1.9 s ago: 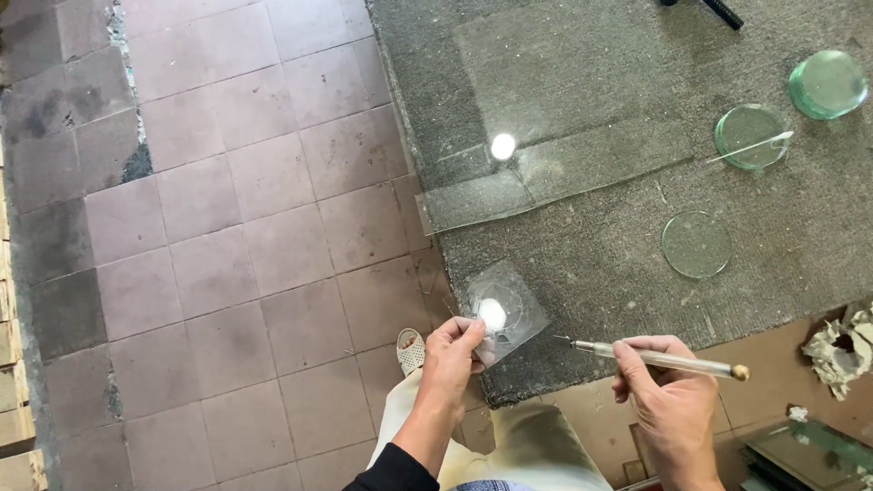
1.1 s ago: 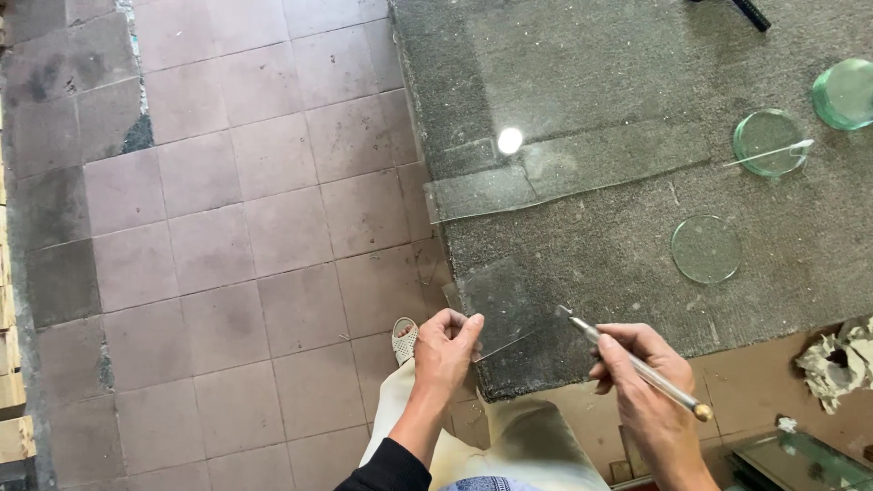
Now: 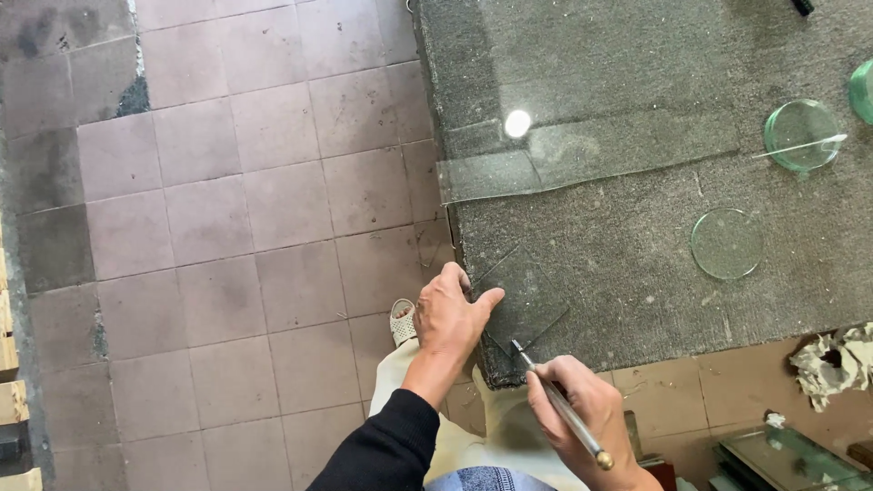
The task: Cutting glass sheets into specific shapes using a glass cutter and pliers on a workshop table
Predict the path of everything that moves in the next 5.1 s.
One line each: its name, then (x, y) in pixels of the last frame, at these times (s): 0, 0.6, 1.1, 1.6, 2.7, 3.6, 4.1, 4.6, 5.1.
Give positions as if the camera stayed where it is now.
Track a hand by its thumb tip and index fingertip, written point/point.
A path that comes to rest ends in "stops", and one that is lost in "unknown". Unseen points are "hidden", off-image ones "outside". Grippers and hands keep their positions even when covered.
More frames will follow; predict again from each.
small clear glass piece with a scored circle: (520, 303) (518, 303) (521, 315) (567, 336) (576, 355) (581, 357) (583, 357) (580, 342) (565, 329)
pen-style glass cutter with brass end: (561, 405) (550, 407) (659, 412) outside (529, 405) (530, 409) (530, 412) (560, 456) (633, 345)
left hand: (499, 291)/(463, 290) (499, 290)/(463, 291) (496, 318)/(490, 328) (542, 333)/(531, 335) (586, 348)/(574, 311) (588, 350)/(579, 315) (588, 350)/(579, 316) (583, 347)/(570, 312) (561, 344)/(557, 301)
right hand: (530, 378)/(540, 390) (522, 374)/(537, 393) (621, 407)/(603, 424) outside/(689, 479) (607, 454)/(589, 435) (612, 460)/(594, 440) (611, 464)/(593, 444) (637, 487)/(618, 485) (692, 373)/(693, 351)

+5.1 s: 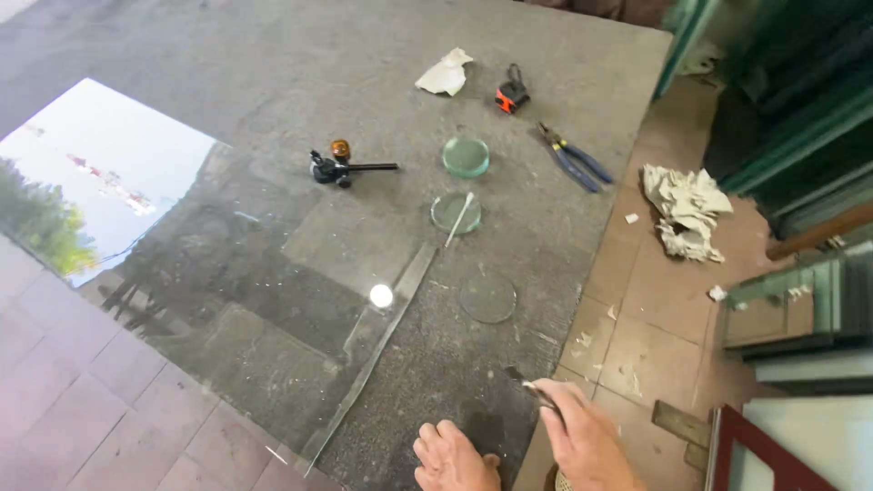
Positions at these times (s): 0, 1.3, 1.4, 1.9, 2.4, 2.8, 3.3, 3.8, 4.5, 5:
small clear glass piece with a scored circle: (486, 450) (472, 476) (477, 482) (473, 487) (476, 483) (476, 482) (475, 477) stops
pen-style glass cutter with brass end: (543, 398) (520, 237) stops
blue-handled pliers: (572, 155) (650, 262) (678, 318) outside outside outside outside outside outside outside
left hand: (498, 462)/(456, 440) (459, 486)/(456, 484) (452, 481)/(449, 480) (481, 469)/(461, 449) (479, 466)/(441, 435) stops
right hand: (545, 407)/(535, 389) (660, 270)/(640, 255) (689, 361)/(691, 357) outside outside outside outside outside outside outside

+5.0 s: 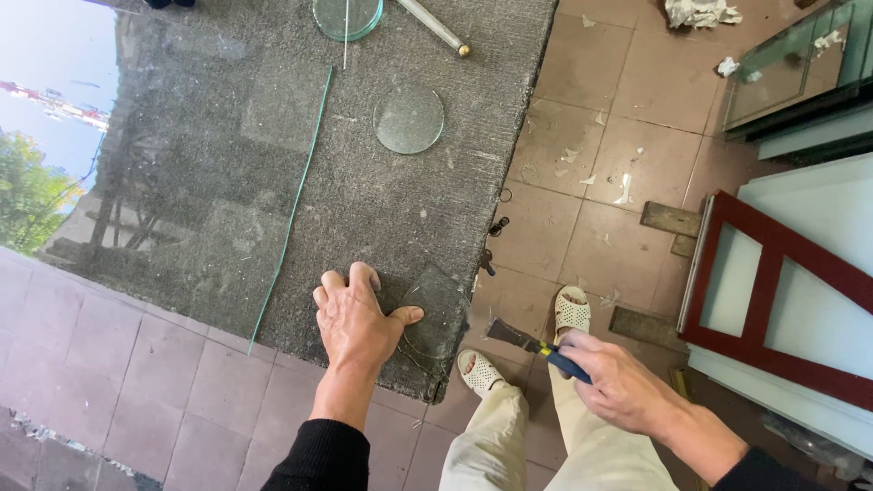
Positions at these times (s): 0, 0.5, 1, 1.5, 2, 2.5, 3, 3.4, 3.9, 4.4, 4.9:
small clear glass piece with a scored circle: (423, 316) (423, 320) (420, 343) (425, 320) (425, 319) (423, 324) (424, 323) (422, 325) (411, 333) (386, 346) (410, 334)
blue-handled pliers: (548, 353) (606, 353) (636, 317) (566, 356) (524, 371) (528, 361) (526, 360) (526, 358) (521, 384) (554, 358) (536, 370)
left hand: (421, 312)/(373, 287) (503, 376)/(488, 391) (440, 357)/(447, 361) (423, 331)/(412, 357) (425, 324)/(387, 362) (426, 324)/(390, 362) (425, 324)/(389, 362) (422, 323)/(391, 360) (405, 347)/(407, 360) (352, 345)/(360, 349) (420, 325)/(359, 293)
right hand: (584, 378)/(574, 379) (637, 387)/(606, 368) (663, 350)/(642, 332) (612, 382)/(571, 373) (558, 405)/(537, 398) (566, 392)/(544, 394) (569, 390)/(551, 397) (567, 388)/(550, 391) (556, 423)/(543, 425) (598, 392)/(560, 379) (574, 400)/(544, 388)

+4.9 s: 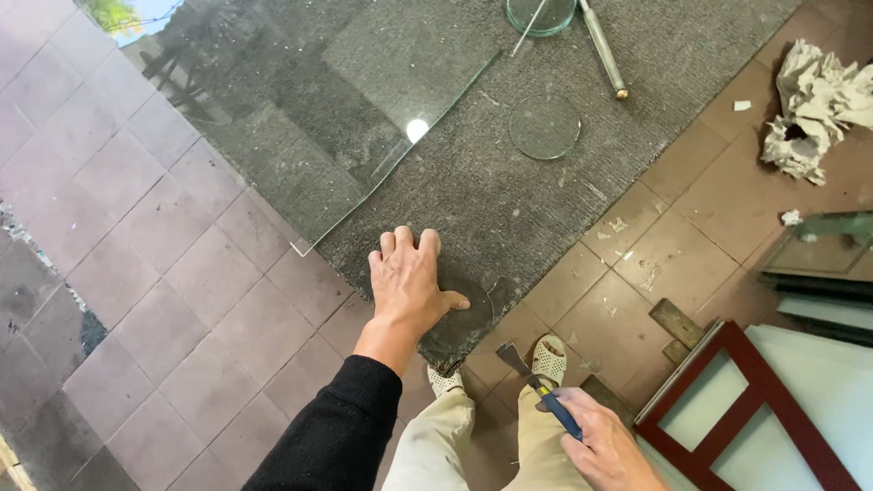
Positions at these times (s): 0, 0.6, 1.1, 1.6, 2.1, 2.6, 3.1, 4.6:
small clear glass piece with a scored circle: (461, 310) (463, 310) (462, 310) (462, 313) (463, 300) (478, 311) (400, 293) (384, 299)
pen-style glass cutter with brass end: (602, 46) (602, 46) (602, 46) (602, 46) (602, 46) (602, 46) (635, 36) (435, 287)
blue-handled pliers: (544, 393) (526, 390) (523, 390) (524, 390) (605, 204) (688, 11) hidden (684, 6)
left hand: (469, 306)/(432, 253) (468, 304)/(432, 255) (468, 304)/(431, 258) (469, 303)/(433, 257) (464, 304)/(446, 271) (468, 321)/(446, 281) (371, 297)/(365, 307) (379, 293)/(370, 308)
right hand: (569, 433)/(543, 411) (551, 431)/(542, 434) (544, 423)/(538, 431) (544, 421)/(541, 429) (609, 329)/(604, 323) (677, 48)/(697, 42) (637, 43)/(617, 42) (413, 293)/(431, 289)

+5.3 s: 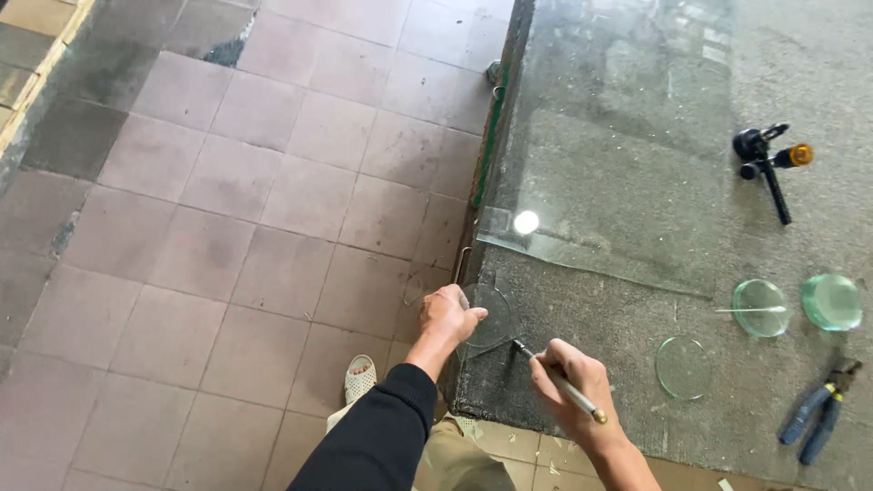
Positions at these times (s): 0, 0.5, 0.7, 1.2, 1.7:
small clear glass piece with a scored circle: (483, 321) (469, 428) (471, 479) outside outside
pen-style glass cutter with brass end: (559, 381) outside outside outside outside
left hand: (486, 312)/(465, 311) (469, 421)/(451, 417) (471, 465)/(456, 462) outside outside
right hand: (534, 363)/(556, 379) outside outside outside outside

